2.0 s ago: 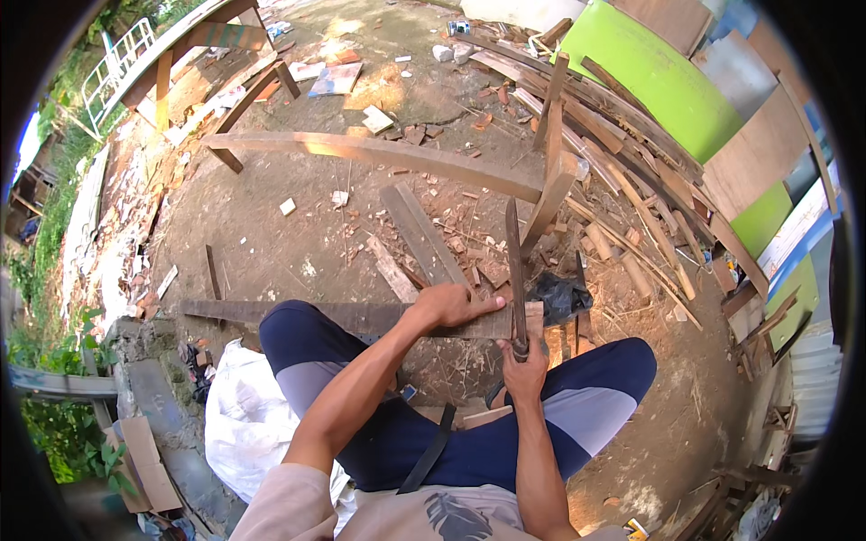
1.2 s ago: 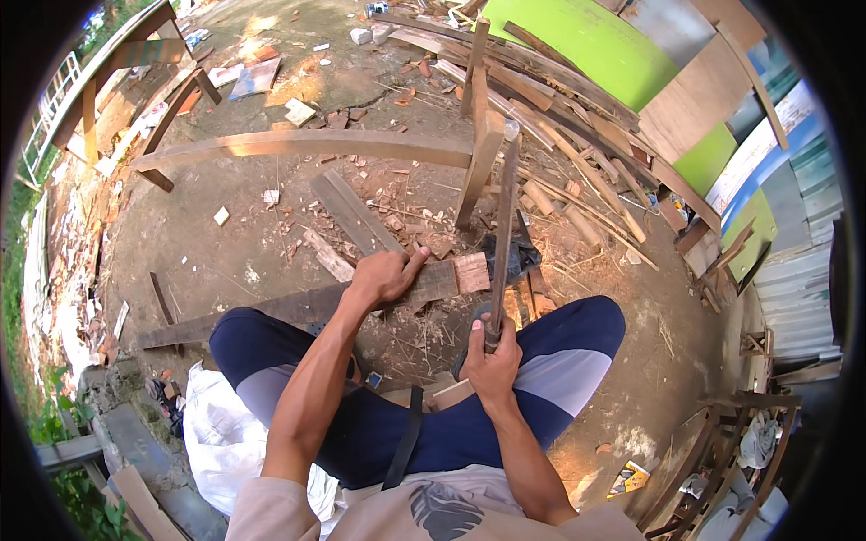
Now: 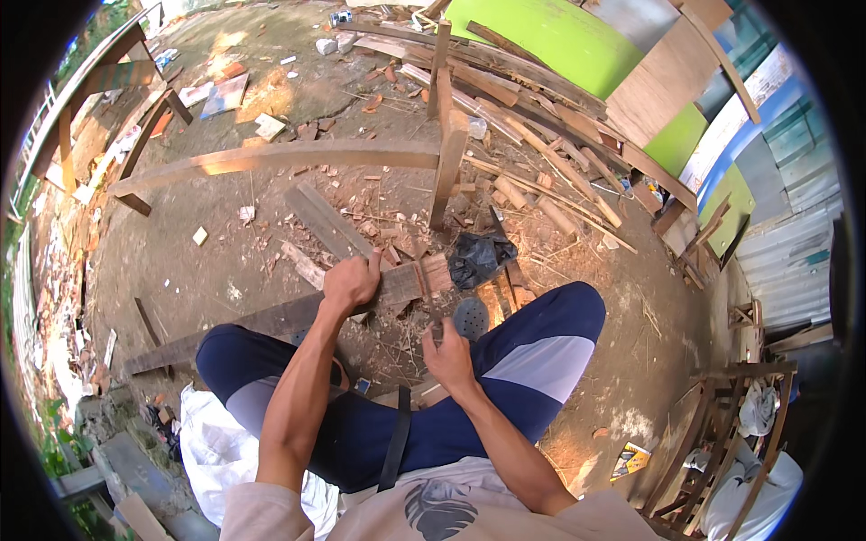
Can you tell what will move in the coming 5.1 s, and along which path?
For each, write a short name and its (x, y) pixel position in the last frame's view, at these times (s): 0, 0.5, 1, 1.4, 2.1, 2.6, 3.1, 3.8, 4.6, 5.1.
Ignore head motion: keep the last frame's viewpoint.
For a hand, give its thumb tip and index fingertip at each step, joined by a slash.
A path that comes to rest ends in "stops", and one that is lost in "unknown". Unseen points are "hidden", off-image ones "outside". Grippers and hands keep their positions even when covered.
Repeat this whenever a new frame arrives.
machete with wooden handle: (425, 284) (425, 276) (426, 280) (458, 241) (445, 246) (436, 257) (433, 257) (435, 258) (441, 249) (443, 281)
long dark plank with notched end: (281, 319) (279, 324) (281, 320) (277, 324) (299, 321) (302, 324) (305, 325) (307, 326) (274, 329) (278, 320)
left hand: (380, 249)/(361, 278) (372, 258)/(353, 284) (368, 253)/(351, 279) (369, 258)/(348, 284) (402, 311)/(392, 269) (388, 282)/(378, 269) (400, 313)/(397, 295) (404, 307)/(392, 292) (386, 283)/(358, 282) (381, 257)/(359, 275)
right hand: (429, 331)/(433, 328) (427, 328)/(433, 326) (419, 333)/(427, 326) (438, 294)/(458, 296) (420, 299)/(429, 304) (414, 304)/(424, 308) (416, 305)/(424, 307) (420, 307)/(430, 308) (421, 299)/(429, 299) (430, 326)/(439, 331)

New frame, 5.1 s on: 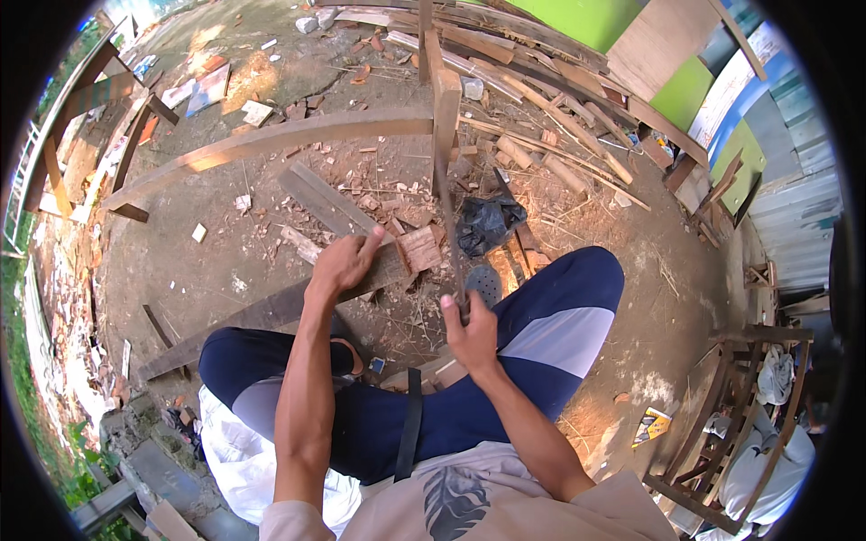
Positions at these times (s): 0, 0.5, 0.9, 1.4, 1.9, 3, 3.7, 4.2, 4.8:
machete with wooden handle: (453, 253) (429, 254) (427, 248) (431, 241) (427, 260) (477, 243) (489, 247) (468, 259) (481, 259)
left hand: (385, 232)/(364, 253) (383, 207)/(372, 238) (390, 218)/(378, 242) (386, 222)/(373, 246) (387, 220)/(374, 243) (380, 215)/(367, 245) stops
right hand: (441, 302)/(452, 306) (435, 294)/(447, 298) (442, 300)/(452, 305) (435, 302)/(445, 308) (431, 304)/(442, 309) (466, 290)/(471, 296) (477, 292)/(478, 305) (468, 302)/(470, 314) (472, 298)/(473, 313)

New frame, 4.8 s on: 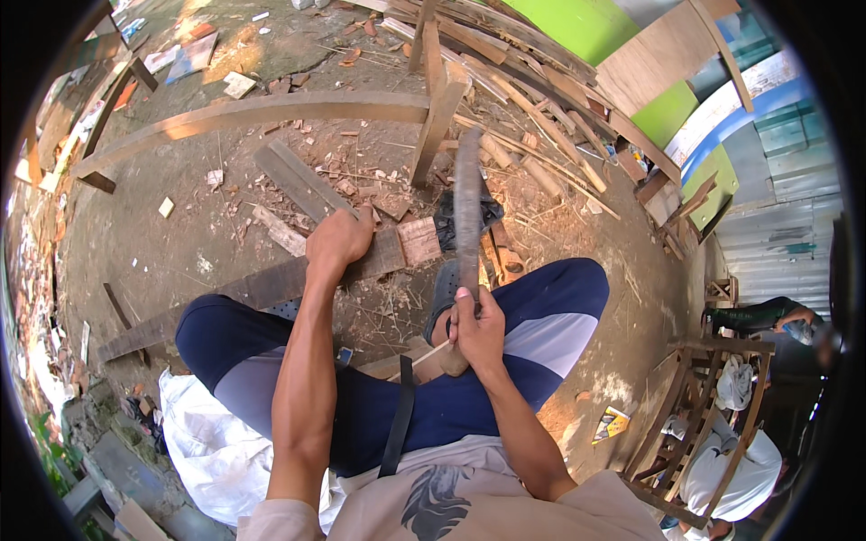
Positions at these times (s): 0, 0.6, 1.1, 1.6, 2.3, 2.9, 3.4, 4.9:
machete with wooden handle: (468, 252) (474, 254) (451, 257) (446, 265) (450, 272) (445, 276) (441, 277) (480, 270)
right hand: (457, 290)/(457, 305) (457, 292)/(454, 307) (454, 296)/(457, 311) (458, 300)/(457, 315) (459, 308)/(458, 321) (453, 312)/(453, 328) (451, 311)/(453, 327) (449, 318)/(451, 333)

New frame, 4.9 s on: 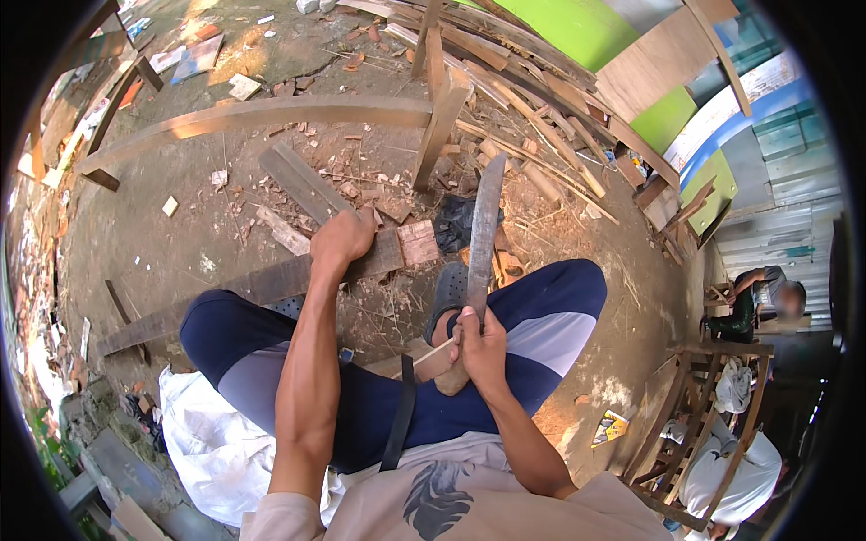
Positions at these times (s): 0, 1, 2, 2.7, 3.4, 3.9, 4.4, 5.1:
machete with wooden handle: (479, 270) (472, 269) (443, 259) (473, 251) (463, 233) (472, 218) (452, 215) (473, 235)
left hand: (368, 207)/(348, 230) (366, 208)/(349, 230) (371, 200)/(349, 225) (377, 201)/(352, 225) (375, 199)/(355, 227) (389, 204)/(377, 227) (385, 204)/(359, 240) (374, 215)/(351, 238)
right hand: (449, 318)/(450, 332) (458, 310)/(458, 328) (450, 291)/(447, 307) (459, 287)/(455, 306) (431, 254)/(445, 263) (441, 234)/(457, 240) (422, 231)/(436, 234) (457, 269)/(452, 288)

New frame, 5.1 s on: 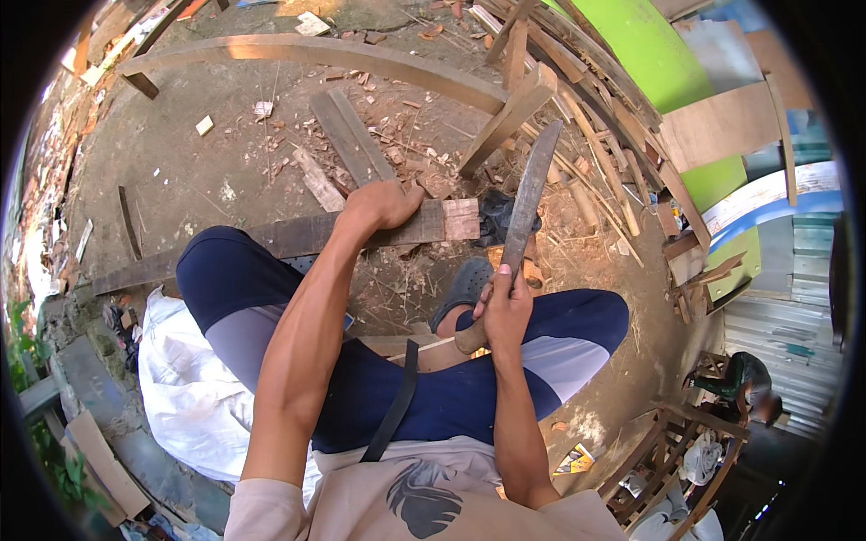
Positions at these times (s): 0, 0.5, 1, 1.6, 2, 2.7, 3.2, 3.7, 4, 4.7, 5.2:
machete with wooden handle: (517, 238) (492, 248) (457, 251) (465, 252) (505, 245) (472, 252) (476, 248) (494, 244) (466, 246) (495, 252) (457, 253)
left hand: (420, 188)/(387, 204) (416, 192)/(385, 203) (413, 192)/(380, 202) (411, 187)/(378, 200) (411, 187)/(379, 199) (410, 190)/(378, 202) (407, 192)/(376, 205) (402, 195)/(374, 205) (399, 195)/(371, 204) (396, 193)/(366, 204) (394, 190)/(363, 204)
right hand: (491, 267)/(480, 285) (486, 270)/(479, 286) (462, 278)/(460, 294) (469, 275)/(465, 295) (480, 274)/(472, 288) (469, 279)/(466, 294) (464, 278)/(458, 293) (476, 273)/(466, 290) (460, 275)/(453, 289) (462, 278)/(455, 292) (452, 282)/(447, 299)

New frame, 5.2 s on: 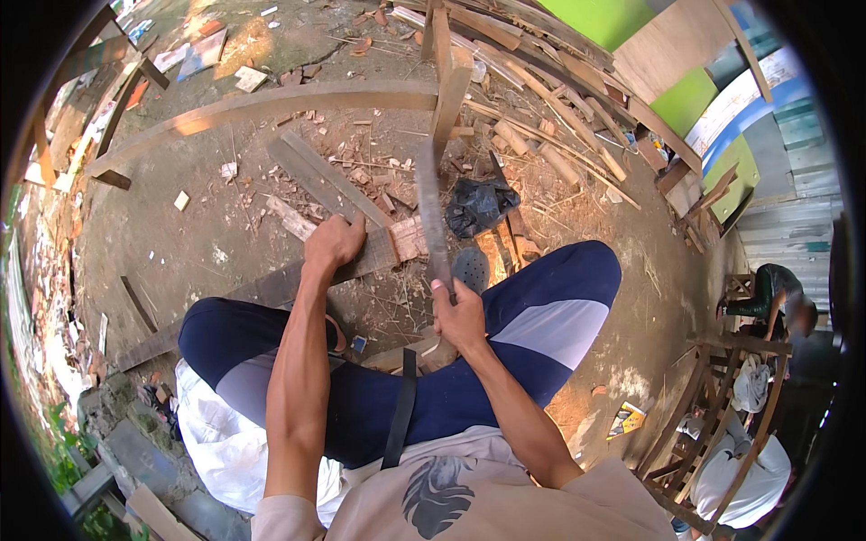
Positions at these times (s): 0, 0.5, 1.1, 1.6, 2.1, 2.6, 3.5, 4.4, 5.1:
machete with wooden handle: (436, 249) (429, 248) (425, 253) (456, 248) (455, 238) (421, 256) (424, 255) (407, 261) (410, 260)
left hand: (360, 207)/(340, 227) (361, 213)/(343, 227) (361, 208)/(343, 227) (360, 208)/(342, 227) (360, 206)/(340, 227) (359, 210)/(341, 228) (355, 207)/(337, 225) (352, 204)/(334, 223) (340, 203)/(322, 223)
right hand: (437, 278)/(438, 295) (439, 277)/(438, 287) (432, 281)/(432, 295) (437, 282)/(435, 293) (438, 275)/(437, 291) (431, 284)/(438, 297) (431, 281)/(435, 296) (424, 285)/(427, 304) (413, 290)/(420, 305)

